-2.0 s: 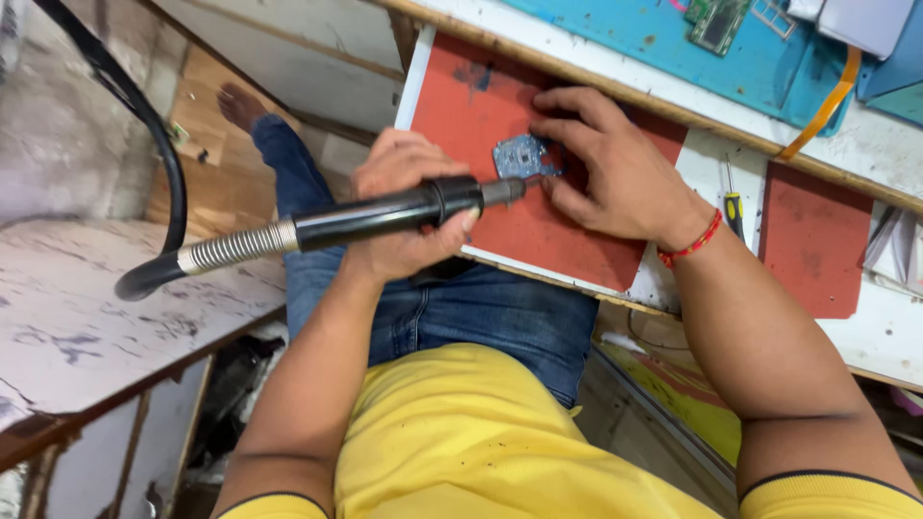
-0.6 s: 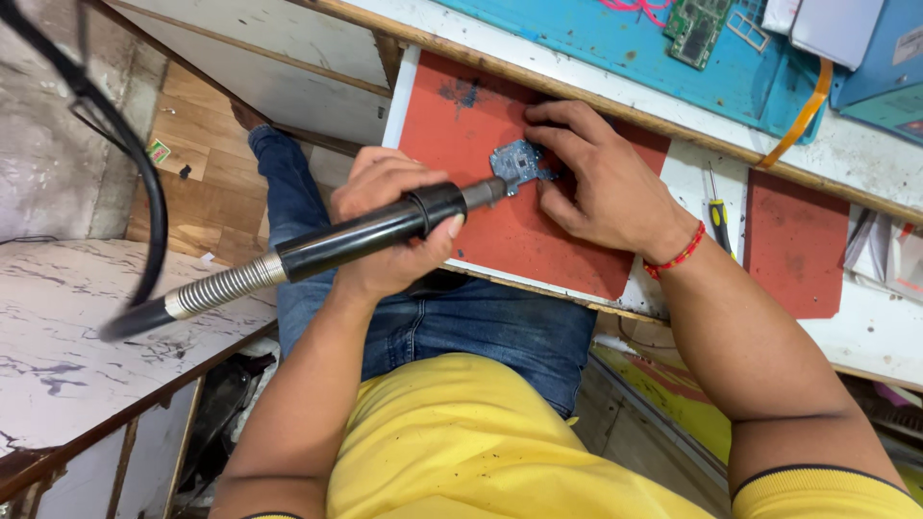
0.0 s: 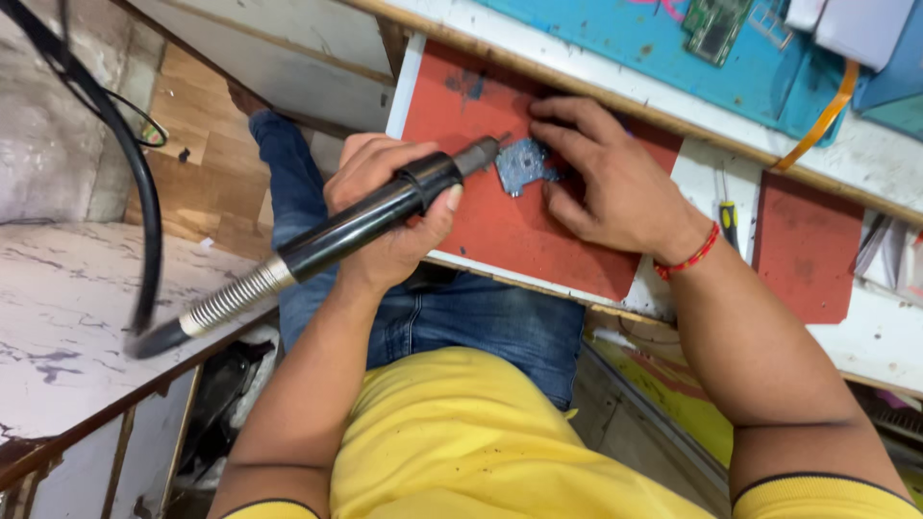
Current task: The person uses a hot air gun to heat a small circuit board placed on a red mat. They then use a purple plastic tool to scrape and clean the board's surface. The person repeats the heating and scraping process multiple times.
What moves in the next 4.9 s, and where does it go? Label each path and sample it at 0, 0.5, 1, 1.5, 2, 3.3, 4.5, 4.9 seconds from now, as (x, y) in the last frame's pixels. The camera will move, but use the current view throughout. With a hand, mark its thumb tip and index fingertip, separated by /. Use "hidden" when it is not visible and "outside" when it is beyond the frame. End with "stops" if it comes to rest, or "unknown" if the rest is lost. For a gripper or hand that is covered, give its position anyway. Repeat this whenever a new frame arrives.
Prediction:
black hot air gun: (363, 221) (365, 227) (365, 232) (370, 238) (365, 238) (353, 221) (370, 225) (374, 229)
small blue circuit board: (524, 164) (522, 171) (517, 165) (517, 159) (515, 163) (518, 172) (509, 178) (510, 168)
left hand: (458, 191)/(432, 159) (464, 204)/(439, 166) (465, 206)/(440, 173) (470, 219)/(447, 180) (463, 222)/(443, 186) (449, 185)/(423, 154) (467, 202)/(440, 158) (464, 192)/(431, 149)
right hand: (552, 195)/(532, 128) (559, 193)/(529, 131) (552, 192)/(532, 130) (552, 190)/(529, 129) (552, 193)/(527, 134) (554, 199)/(528, 141) (539, 204)/(526, 144) (534, 200)/(533, 140)

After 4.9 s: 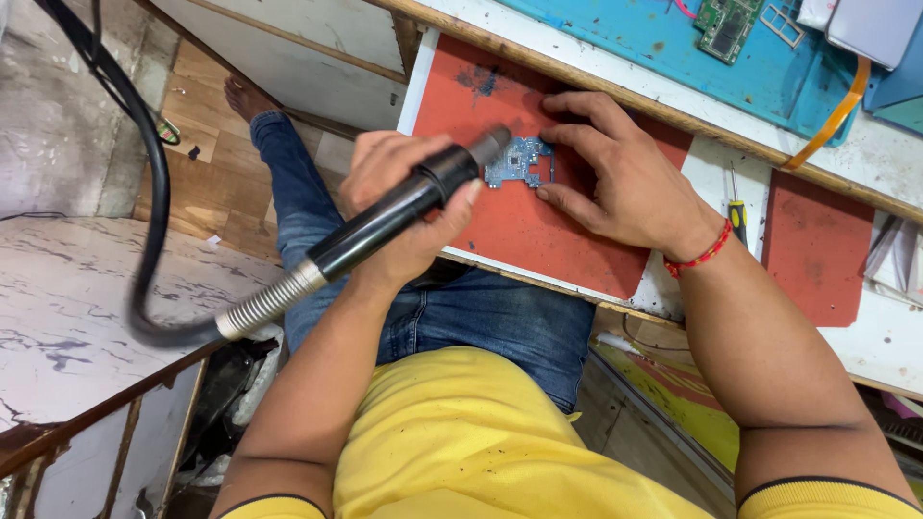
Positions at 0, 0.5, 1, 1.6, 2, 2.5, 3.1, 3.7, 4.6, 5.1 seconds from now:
black hot air gun: (384, 221) (367, 217) (379, 226) (364, 217) (379, 228) (381, 227) (386, 224) (393, 230) (395, 235) (385, 229)
left hand: (474, 184)/(442, 140) (467, 207)/(450, 174) (475, 212)/(456, 174) (457, 186)/(429, 151) (476, 220)/(460, 177) (479, 209)/(456, 164) (481, 206)/(457, 162) (484, 219)/(467, 176) (485, 226)/(468, 180) (475, 198)/(450, 163)
right hand: (543, 193)/(543, 133) (544, 194)/(540, 116) (553, 184)/(539, 123) (558, 180)/(541, 123) (554, 177)/(538, 122) (548, 185)/(529, 136) (561, 187)/(537, 124) (562, 187)/(537, 123) (558, 186)/(537, 125) (553, 184)/(539, 127)

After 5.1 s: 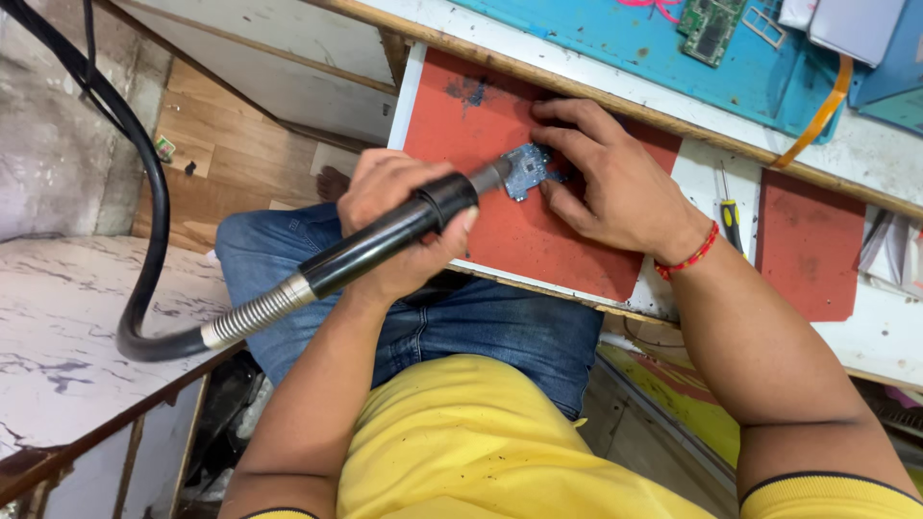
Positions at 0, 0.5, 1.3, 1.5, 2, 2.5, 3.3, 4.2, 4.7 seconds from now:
black hot air gun: (381, 235) (358, 223) (371, 225) (385, 236) (365, 237) (358, 225) (364, 232) (353, 218) (352, 221)
left hand: (471, 203)/(446, 169) (456, 199)/(435, 165) (465, 196)/(439, 164) (473, 225)/(455, 182) (461, 198)/(430, 160) (452, 184)/(421, 150) (463, 208)/(440, 175) (453, 189)/(424, 154) (456, 184)/(430, 155)

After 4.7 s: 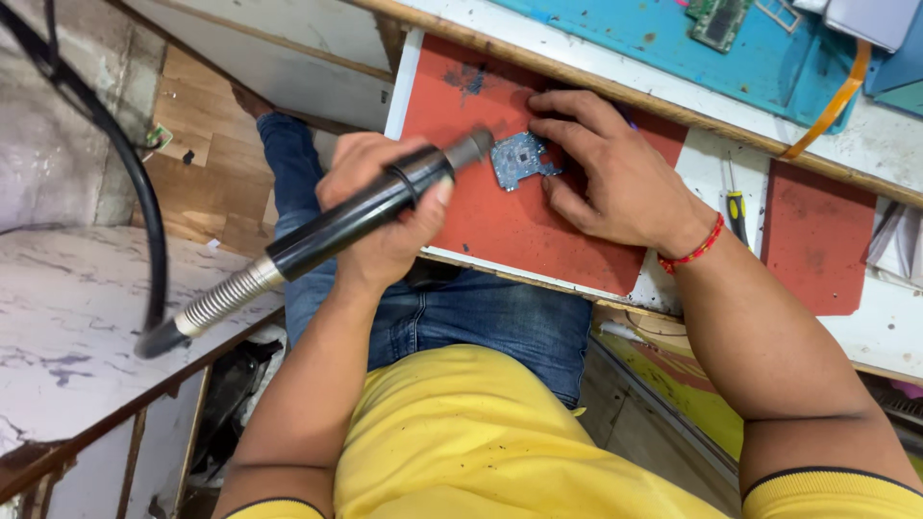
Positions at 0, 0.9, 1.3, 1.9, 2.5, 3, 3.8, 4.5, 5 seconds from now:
black hot air gun: (349, 219) (356, 227) (355, 238) (358, 235) (370, 240) (374, 238) (381, 231) (369, 229) (362, 230)
left hand: (453, 181)/(427, 152) (450, 185)/(424, 157) (455, 201)/(426, 173) (454, 199)/(428, 171) (472, 223)/(453, 180) (471, 223)/(452, 177) (470, 210)/(443, 166) (466, 209)/(441, 170) (455, 188)/(424, 157)
right hand: (556, 187)/(535, 124) (555, 182)/(539, 121) (554, 183)/(535, 124) (554, 184)/(535, 123) (552, 185)/(532, 124) (550, 193)/(530, 128) (539, 195)/(529, 125) stops

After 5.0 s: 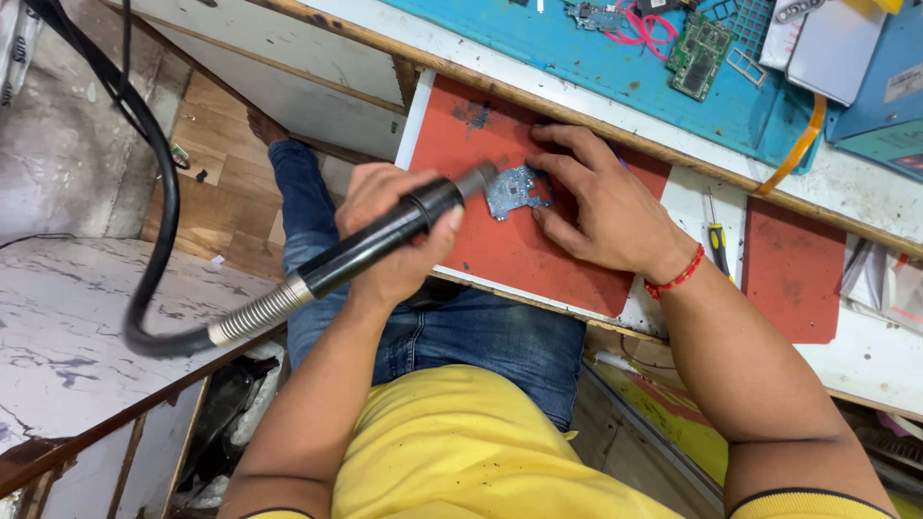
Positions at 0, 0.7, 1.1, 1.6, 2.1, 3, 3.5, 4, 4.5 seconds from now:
left hand: (461, 206)/(433, 176) (460, 218)/(437, 186) (473, 240)/(454, 198) (474, 241)/(455, 200) (463, 224)/(440, 190) (460, 232)/(442, 199) (456, 217)/(435, 190) (466, 220)/(443, 185) (463, 222)/(443, 190)

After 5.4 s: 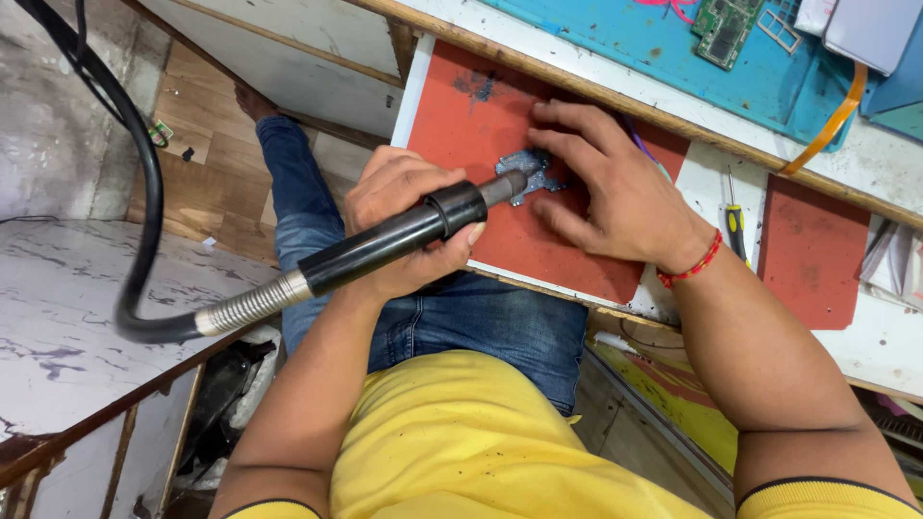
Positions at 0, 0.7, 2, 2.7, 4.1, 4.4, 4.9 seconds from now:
black hot air gun: (384, 242) (323, 68) hidden outside outside hidden hidden
small blue circuit board: (528, 172) (505, 181) (519, 171) (505, 175) (528, 163) (528, 151) (519, 151)
purple plastic toothbrush: (649, 154) (649, 154) (649, 154) (637, 221) (575, 185) (531, 178) (490, 137)
left hand: (479, 222)/(458, 177) (283, 90)/(255, 56) (519, 203)/(499, 156) (506, 208)/(483, 159) (513, 201)/(493, 154) (514, 196)/(493, 152) (510, 192)/(489, 143)
right hand: (540, 206)/(533, 133) (535, 175)/(590, 72) (712, 175)/(736, 173) (657, 241)/(674, 227) (564, 242)/(555, 183) (558, 257)/(541, 202) (543, 226)/(532, 168)

